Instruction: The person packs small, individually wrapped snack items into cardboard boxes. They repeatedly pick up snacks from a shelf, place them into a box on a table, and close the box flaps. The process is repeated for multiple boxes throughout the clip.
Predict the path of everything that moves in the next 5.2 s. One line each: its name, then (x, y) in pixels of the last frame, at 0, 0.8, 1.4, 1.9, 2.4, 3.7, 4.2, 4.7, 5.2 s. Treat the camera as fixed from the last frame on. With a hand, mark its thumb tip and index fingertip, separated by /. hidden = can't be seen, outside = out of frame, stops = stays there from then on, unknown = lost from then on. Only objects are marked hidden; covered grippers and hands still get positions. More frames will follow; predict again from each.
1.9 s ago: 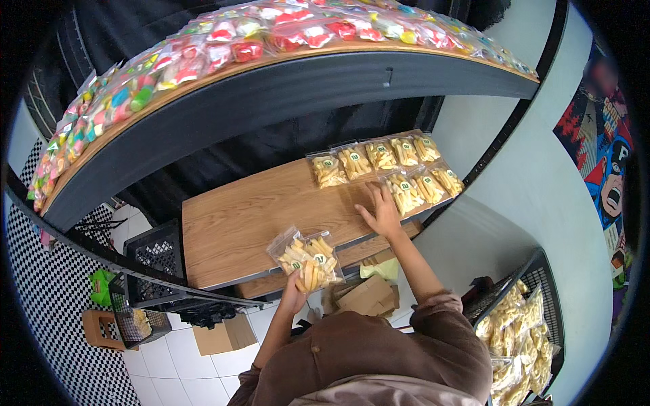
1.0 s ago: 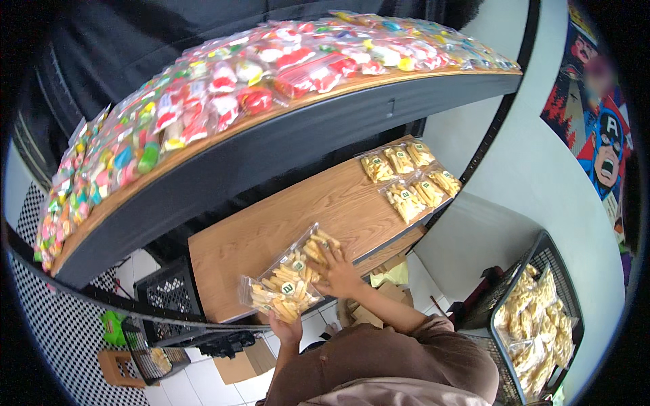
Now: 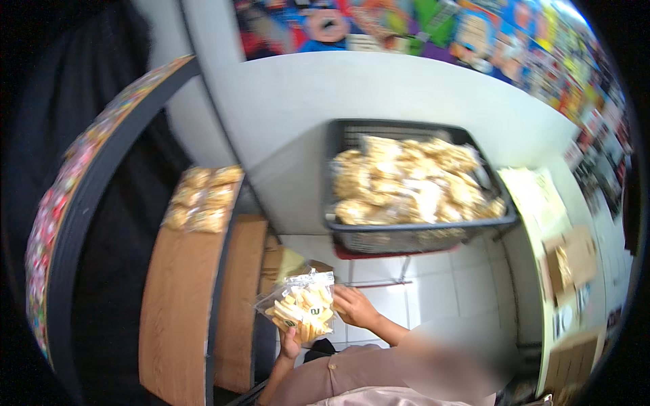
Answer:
clear bag of yellow snack sticks: (326, 340) (496, 326) (558, 273) (557, 255) stops
clear bag of yellow snack sticks: (303, 302) (499, 292) (532, 226) (541, 218) (548, 217) (565, 255) (571, 247) stops
clear bag of yellow snack sticks: (307, 314) (499, 299) (531, 230) (541, 221) (547, 221) (554, 234) (561, 251) (564, 279) (574, 264)
clear bag of yellow snack sticks: (282, 312) (471, 291) (513, 222) (524, 213) (533, 214) (542, 229) (545, 241) (550, 242) (557, 261)
left hand: (292, 328)/(291, 310) (484, 295)/(484, 291) (521, 222)/(520, 226) (530, 214)/(531, 219) (538, 212)/(538, 217) (546, 219)/(548, 231) (550, 230)/(547, 240) (555, 235)/(552, 242) (561, 256)/(559, 258)
right hand: (336, 310)/(329, 296) (490, 336)/(500, 324) (553, 281)/(561, 278) (553, 261)/(557, 256) (549, 255)/(556, 252) (559, 266)/(568, 273) (565, 258)/(563, 260) (559, 286)/(557, 287) (562, 266)/(565, 267)

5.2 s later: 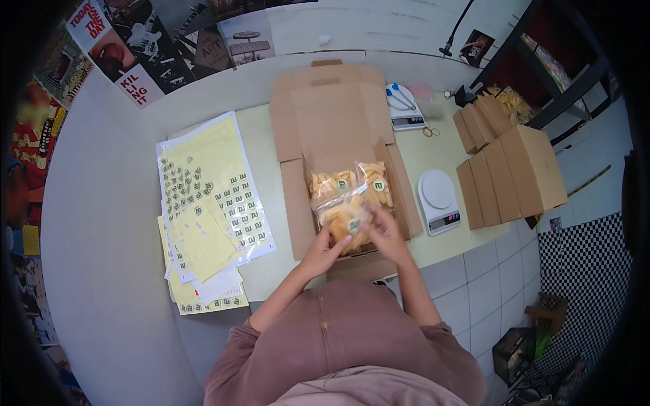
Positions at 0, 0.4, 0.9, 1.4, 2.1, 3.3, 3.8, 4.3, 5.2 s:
clear bag of yellow snack sticks: (345, 219) (374, 229) (374, 230) (378, 232) (378, 232) (378, 232) (378, 232) hidden hidden
brown cardboard mailer box: (351, 203) (351, 203) (351, 203) (353, 207) (354, 210) (361, 213) (364, 204) (361, 205) (359, 204)
left hand: (349, 237)/(342, 221) (345, 245)/(333, 216) (347, 238)/(341, 211) (302, 164)/(303, 170) (315, 177)/(312, 175) (315, 215)/(304, 185) (334, 220)/(319, 178) (340, 247)/(328, 208) (328, 234)/(323, 214)
right hand: (363, 225)/(366, 204) (382, 218)/(370, 209) (382, 205)/(378, 191) (380, 149)/(379, 152) (380, 160)/(382, 154) (399, 199)/(403, 188) (403, 216)/(411, 200) (386, 249)/(398, 225) (379, 242)/(388, 228)

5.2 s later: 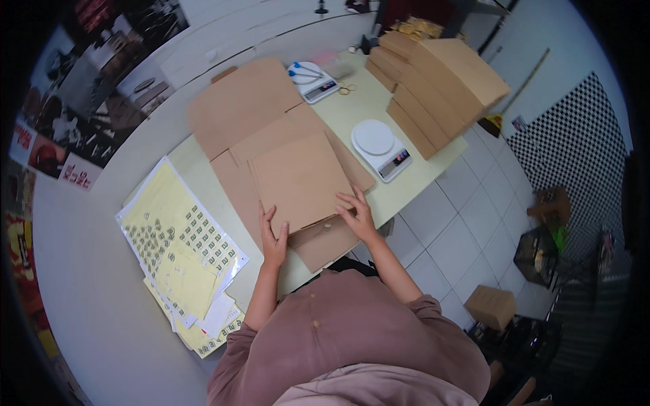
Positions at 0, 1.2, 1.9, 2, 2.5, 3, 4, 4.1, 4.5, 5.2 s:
brown cardboard mailer box: (302, 185) (476, 50) (475, 57) stops
brown cardboard mailer box: (269, 137) (269, 137) (269, 137) (269, 137) (269, 137) (282, 164) (283, 173) (285, 173) (289, 184) (290, 180)
left hand: (286, 224)/(274, 208) (477, 95)/(429, 52) (493, 101)/(459, 60) (492, 101)/(460, 61) (326, 181)/(289, 175) (279, 232)/(248, 232) (268, 239)/(256, 231) (269, 240)/(258, 231) (285, 245)/(270, 235) (284, 233)/(273, 229)
right hand: (337, 210)/(339, 194) (519, 69)/(513, 59) (512, 70)/(504, 65) (510, 70)/(503, 65) (454, 171)/(456, 166) (323, 141)/(317, 141) (353, 174)/(354, 155) (353, 174)/(353, 155) (351, 190)/(346, 164) (348, 192)/(348, 190)

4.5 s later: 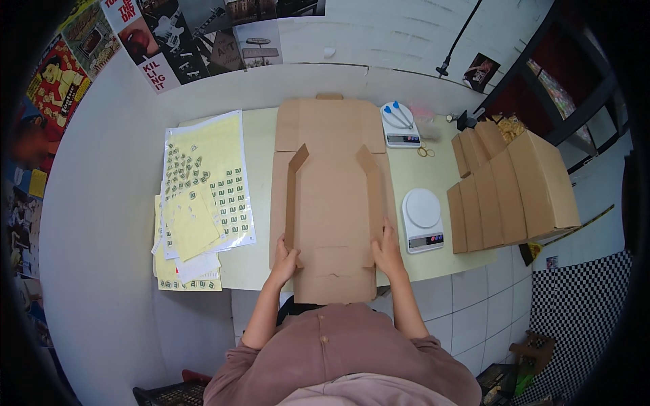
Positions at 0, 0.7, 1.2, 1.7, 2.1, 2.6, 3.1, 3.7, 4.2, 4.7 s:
brown cardboard mailer box: (331, 203) (334, 201) (336, 200) (337, 190) (338, 186) (337, 188) (334, 187) (338, 187) (351, 199) hidden
left hand: (295, 250)/(288, 233) (301, 240)/(293, 231) (301, 241)/(297, 234) (302, 251)/(297, 239) (302, 237)/(294, 235) (304, 242)/(292, 231) (302, 227)/(291, 217) (290, 240)/(281, 217) (288, 227)/(268, 209) outside
right hand: (378, 241)/(388, 217) (375, 241)/(375, 239) (378, 240)/(379, 236) (375, 242)/(378, 240) (350, 247)/(355, 230) (351, 247)/(343, 245) (348, 211)/(348, 202) (368, 253)/(379, 241) (371, 314)/(385, 302) outside

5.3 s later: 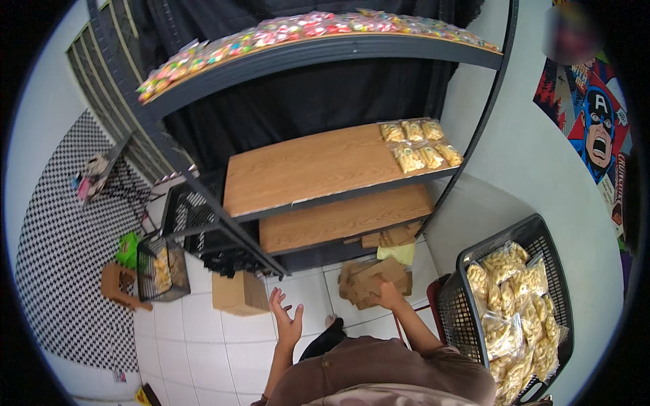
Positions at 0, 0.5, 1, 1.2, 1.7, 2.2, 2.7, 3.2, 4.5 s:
clear bag of yellow snack sticks: (408, 158) (405, 156) (343, 202) (344, 205) (342, 199) (289, 211) (294, 204) (296, 210) outside
clear bag of yellow snack sticks: (431, 156) (431, 156) (431, 156) (425, 155) (361, 186) (306, 222) (310, 214) (312, 225) outside
clear bag of yellow snack sticks: (392, 132) (392, 132) (392, 132) (392, 132) (392, 132) (391, 130) (329, 185) (317, 206) outside
clear bag of yellow snack sticks: (412, 130) (412, 130) (412, 130) (412, 130) (412, 130) (411, 127) (349, 166) (333, 178) outside
left hand: (300, 308)/(280, 291) (355, 257)/(347, 239) (345, 210)/(353, 212) (344, 207)/(348, 207) (340, 207)/(342, 204) (302, 226)/(304, 219) (294, 215)/(306, 204) (292, 220)/(306, 210) outside
right hand: (370, 294)/(369, 277) (409, 187)/(408, 163) (365, 221)/(368, 206) (412, 167)/(423, 150) (365, 196)/(373, 176) (389, 137)/(401, 121) (338, 201)/(339, 177) (350, 200)/(337, 180) outside

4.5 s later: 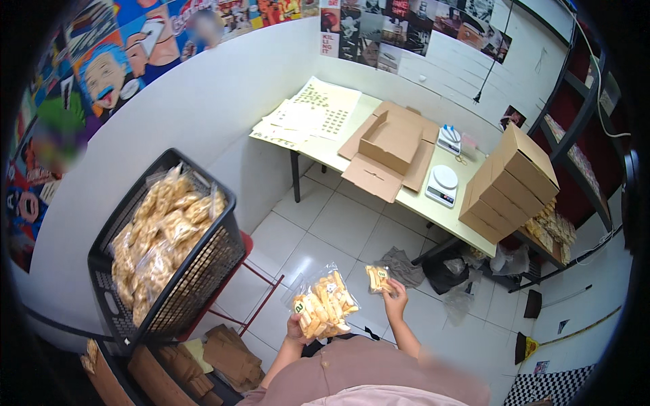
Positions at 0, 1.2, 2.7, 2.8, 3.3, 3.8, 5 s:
clear bag of yellow snack sticks: (307, 313) (312, 160) (327, 134) (328, 134) (329, 136) (330, 125) (340, 129)
clear bag of yellow snack sticks: (322, 308) (324, 161) (340, 138) (341, 138) (344, 140) (345, 130) (355, 132)
clear bag of yellow snack sticks: (336, 293) (337, 155) (354, 135) (355, 135) (357, 135) (394, 133) (391, 153)
clear bag of yellow snack sticks: (378, 278) (376, 141) (376, 153) (377, 154) (376, 143) stops
left hand: (296, 314)/(315, 300) (302, 153)/(318, 154) (322, 127)/(335, 135) (322, 127)/(336, 135) (322, 130)/(338, 137) (325, 119)/(344, 127) (336, 125)/(348, 132)
right hand: (384, 290)/(388, 282) (378, 152)/(380, 151) (389, 157)/(397, 155) (388, 158)/(396, 156) (397, 144)/(399, 147) (405, 136)/(404, 139) (396, 165)/(410, 163)

